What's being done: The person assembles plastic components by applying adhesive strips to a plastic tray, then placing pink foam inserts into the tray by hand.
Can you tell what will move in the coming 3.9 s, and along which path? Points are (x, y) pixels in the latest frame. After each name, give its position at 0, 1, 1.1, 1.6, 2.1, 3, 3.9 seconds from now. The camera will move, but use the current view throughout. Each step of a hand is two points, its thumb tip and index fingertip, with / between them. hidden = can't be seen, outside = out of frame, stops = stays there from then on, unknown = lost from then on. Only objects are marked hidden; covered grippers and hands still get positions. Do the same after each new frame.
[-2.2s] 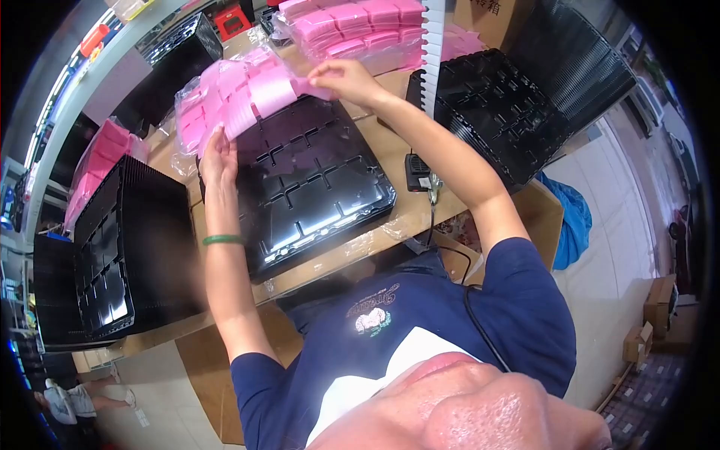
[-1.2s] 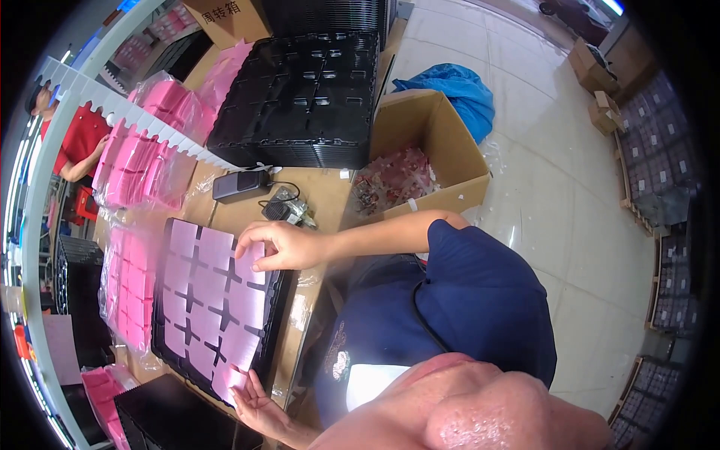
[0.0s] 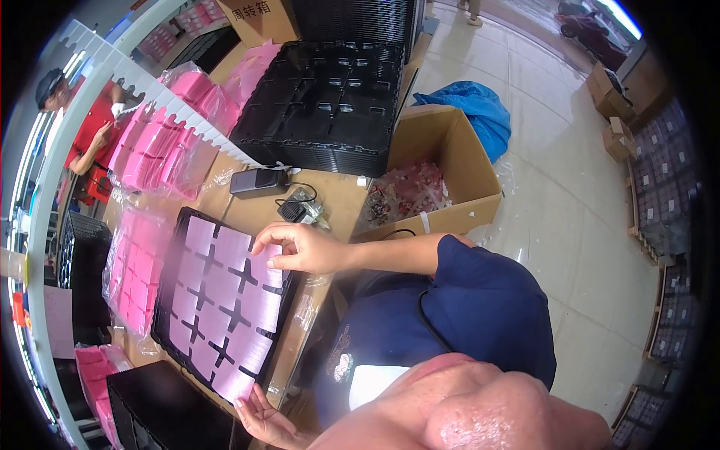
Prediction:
pink foam insert sheet: (222, 304) (224, 307) (224, 307) (226, 310) (220, 312) (178, 314) (204, 318)
left hand: (236, 402)/(239, 387) (239, 403)/(242, 388) (240, 403)/(243, 389) (240, 405)/(242, 394) (244, 403)/(246, 393) (184, 379)/(176, 365) (217, 389)/(211, 378)
right hand: (273, 266)/(259, 256) (270, 262)/(258, 255) (270, 264)/(258, 256) (272, 266)/(259, 257) (279, 256)/(264, 244) (233, 225)/(218, 215) (264, 256)/(249, 247)

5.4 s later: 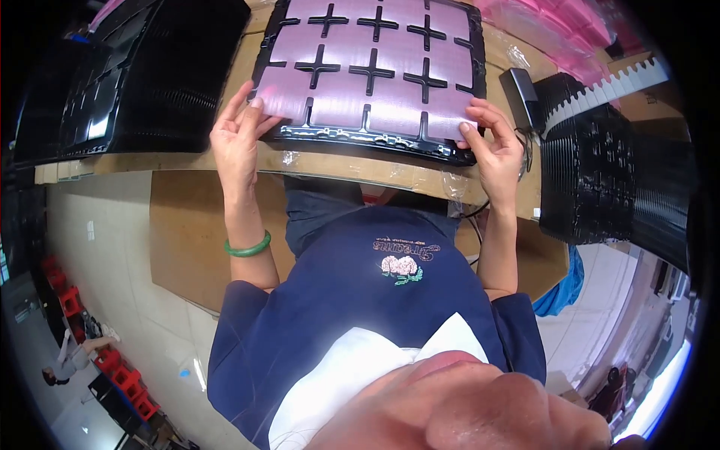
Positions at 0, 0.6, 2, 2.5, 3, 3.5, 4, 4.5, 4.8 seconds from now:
pink foam insert sheet: (366, 62) (401, 62) (377, 66) (365, 74) (371, 76) (369, 77) (370, 72) (377, 64) (377, 60)
left hand: (260, 99)/(257, 83) (398, 130)/(403, 105) (400, 160)/(399, 133) (318, 125)/(301, 107) (302, 124)/(293, 119) (284, 106)/(269, 94) (276, 95)/(254, 70) (347, 33)/(341, 13) (357, 11)/outside
right hand: (466, 127)/(469, 112) (439, 131)/(446, 122) (457, 153)/(448, 137) (462, 152)/(450, 139) (461, 148)/(450, 136) (467, 133)/(469, 113) (470, 113)/(481, 85) (443, 34)/(436, 26) (425, 15)/(418, 10)

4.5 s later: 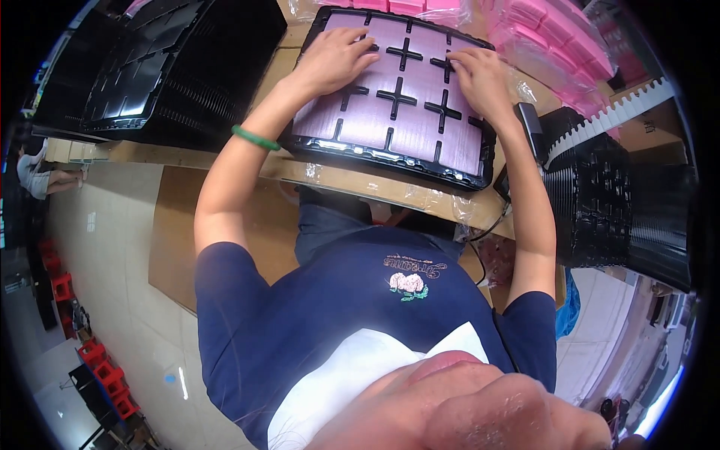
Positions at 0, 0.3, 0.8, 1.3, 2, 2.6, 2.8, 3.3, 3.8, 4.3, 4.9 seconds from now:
black plastic tray: (394, 94) (394, 94) (394, 94) (394, 94) (393, 102) (395, 105) (393, 105) (395, 89) (246, 54) (135, 61) (130, 75)
long white strip of adhesive tabs: (608, 118) (608, 118) (608, 118) (608, 118) (608, 118) (608, 118) (608, 118) (608, 118) (608, 118) (608, 118) (586, 125)
left hand: (373, 58)/(368, 39) (381, 39)/(380, 28) (332, 22)/(320, 7) (346, 23)/(321, 7) (296, 110)/(280, 82) (320, 110)/(300, 88) (318, 123)/(294, 94) (263, 54)/(279, 39) unknown
right hand: (457, 65)/(452, 58) (441, 47)/(435, 42) (474, 52)/(488, 36) (470, 50)/(485, 33) (470, 147)/(484, 117) (469, 144)/(495, 114) (467, 157)/(492, 122) (492, 164)/(515, 140) (502, 175)/(522, 151) (516, 179)/(532, 160) (544, 152)/(567, 147)

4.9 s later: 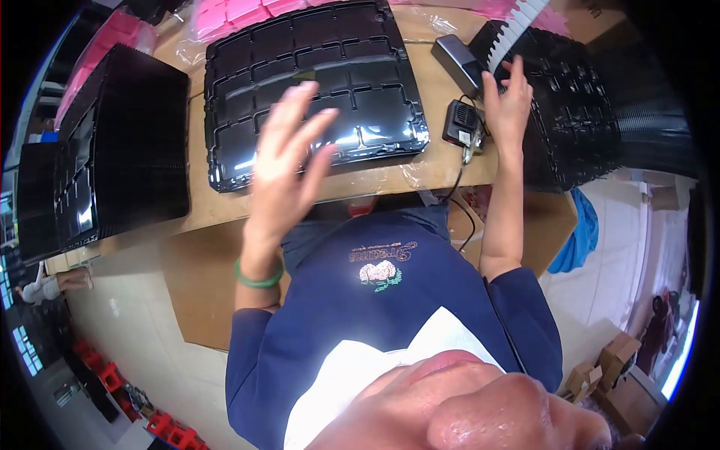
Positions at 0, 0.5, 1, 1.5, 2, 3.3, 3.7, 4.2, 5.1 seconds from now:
long white strip of adhesive tabs: (515, 28) (482, 73) (488, 94) (456, 77) (435, 66) (459, 87) (363, 82) (302, 115) (286, 84)
left hand: (328, 146)/(330, 112) (415, 149)/(423, 143) (397, 165)/(410, 190) (391, 174)/(404, 196) (373, 171)/(385, 188) (385, 180)/(398, 199) (332, 185)/(351, 198) (303, 192)/(322, 200) (291, 166)/(314, 171)
right hand: (485, 77)/(509, 61) (464, 117)/(449, 101) (426, 155)/(418, 144) (400, 118)/(404, 114) (388, 121)/(391, 118) (462, 185)/(455, 172) (378, 139)/(371, 131) (248, 139)/(248, 132) (250, 138)/(251, 133)

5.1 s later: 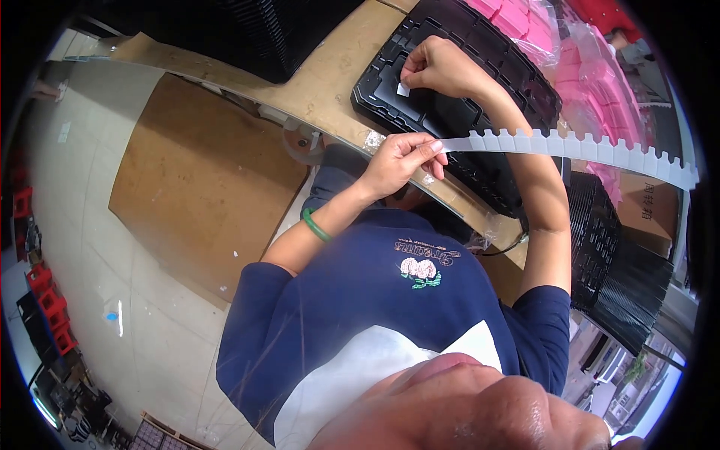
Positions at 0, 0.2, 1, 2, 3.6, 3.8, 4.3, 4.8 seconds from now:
long white strip of adhesive tabs: (568, 147) (568, 150) (575, 170) (574, 175) hidden (577, 178) (573, 171) (576, 171)
left hand: (437, 146)/(445, 164) (437, 147)/(444, 164) (434, 159)/(431, 178) (429, 160)/(426, 179) unknown
right hand: (408, 84)/(409, 81) (412, 82)/(412, 81) (509, 198)/(501, 182) (456, 8)/(458, 8) (455, 9)/(457, 9) (455, 9)/(455, 11) (462, 6)/(461, 8) (455, 11)/(457, 14)

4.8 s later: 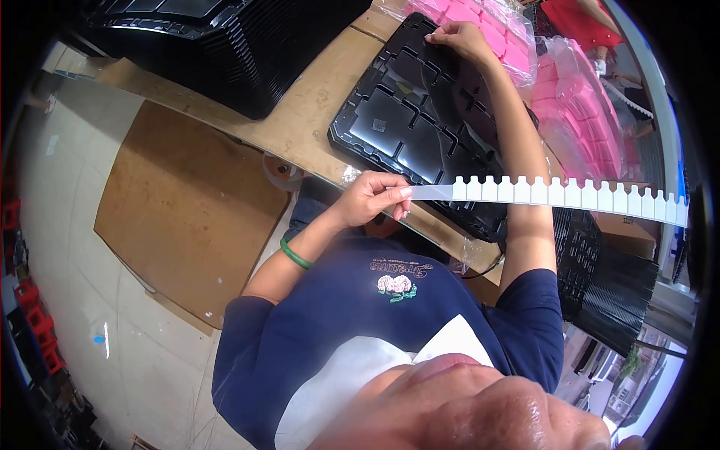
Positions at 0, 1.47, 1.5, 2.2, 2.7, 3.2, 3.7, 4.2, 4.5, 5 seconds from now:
long white strip of adhesive tabs: (551, 195) (551, 191) (557, 200) (563, 210) (566, 213) (564, 214) (567, 212) (564, 200) (562, 193) (569, 200)
left hand: (408, 192)/(404, 210) (402, 190)/(399, 208) (406, 195)/(402, 212) (419, 217)/(411, 231) (419, 215)/(413, 225) (420, 214)/(413, 224) (419, 212)/(413, 224) (419, 208)/(413, 220) (418, 207)/(414, 218) (425, 212)/(422, 224)
right hand: (433, 36)/(435, 38) (526, 255)/(524, 244) (523, 263)/(520, 251) (505, 210)/(503, 206) (515, 118)/(517, 119) (514, 117)/(521, 119) (517, 116)/(517, 117) (516, 113)/(518, 113) (511, 107)/(513, 110) (524, 243)/(522, 242)

